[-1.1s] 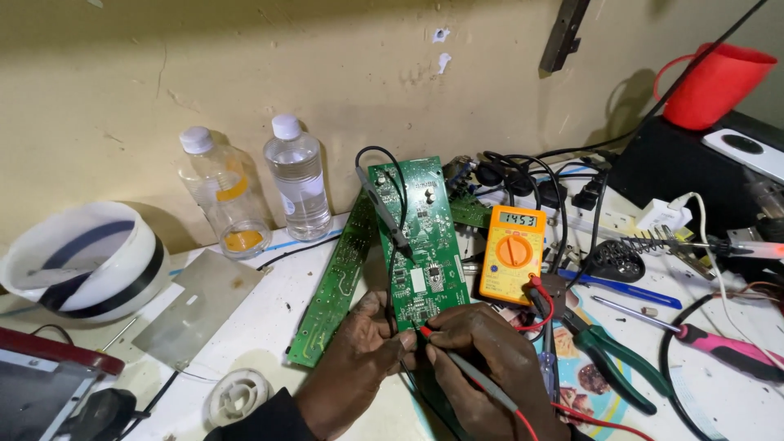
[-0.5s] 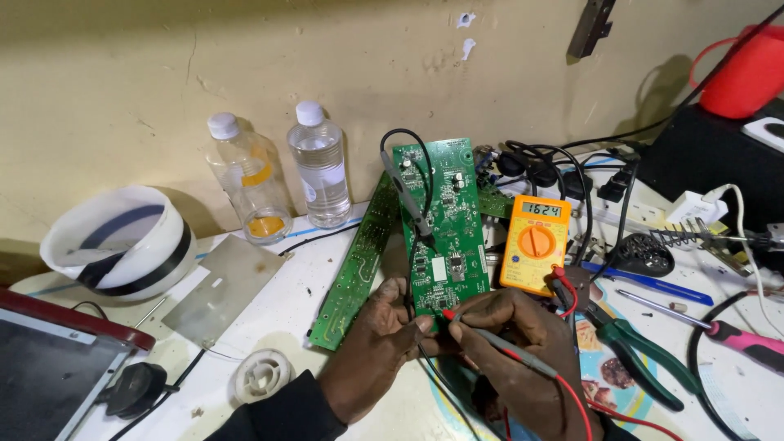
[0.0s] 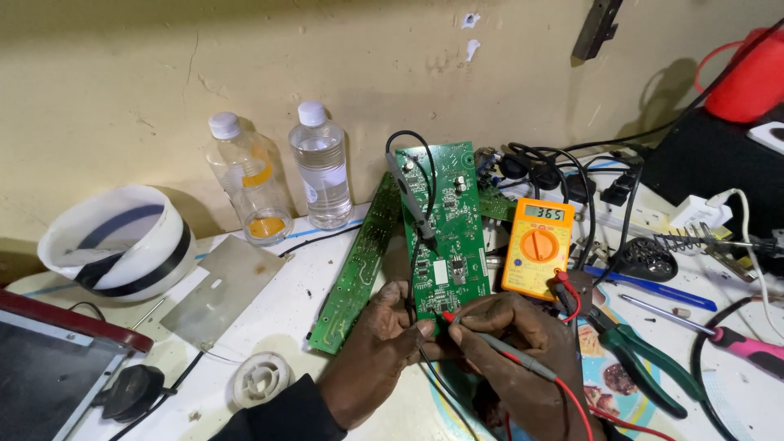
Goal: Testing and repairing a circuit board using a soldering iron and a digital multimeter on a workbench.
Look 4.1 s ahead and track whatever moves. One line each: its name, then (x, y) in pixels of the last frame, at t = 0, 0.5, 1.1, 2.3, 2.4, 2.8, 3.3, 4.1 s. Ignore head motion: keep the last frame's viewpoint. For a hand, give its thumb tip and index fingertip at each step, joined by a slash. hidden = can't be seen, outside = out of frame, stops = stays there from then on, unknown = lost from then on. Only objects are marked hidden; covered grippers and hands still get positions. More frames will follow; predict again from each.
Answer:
wide green circuit board: (443, 230) (438, 235) (443, 234) (451, 228) (452, 229) (453, 228) (438, 242) (444, 257)
red-tipped multimeter probe: (502, 348) (501, 351) (504, 354) (508, 350) (510, 350) (511, 347) (524, 363) (519, 355)
grey multimeter probe with black lead: (409, 200) (406, 202) (411, 200) (421, 198) (422, 198) (422, 196) (397, 237) (407, 223)
left hand: (435, 314)/(427, 275) (433, 317)/(413, 263) (433, 317)/(426, 277) (438, 319)/(441, 283) (440, 320)/(443, 282) (442, 318)/(438, 279) (439, 289)/(417, 251) (443, 277)/(437, 263)
right hand: (458, 331)/(466, 330) (455, 334)/(465, 335) (458, 334)/(464, 333) (460, 333)/(471, 329) (460, 333)/(471, 329) (464, 331)/(475, 333) (477, 347)/(486, 345) (472, 337)/(481, 335)

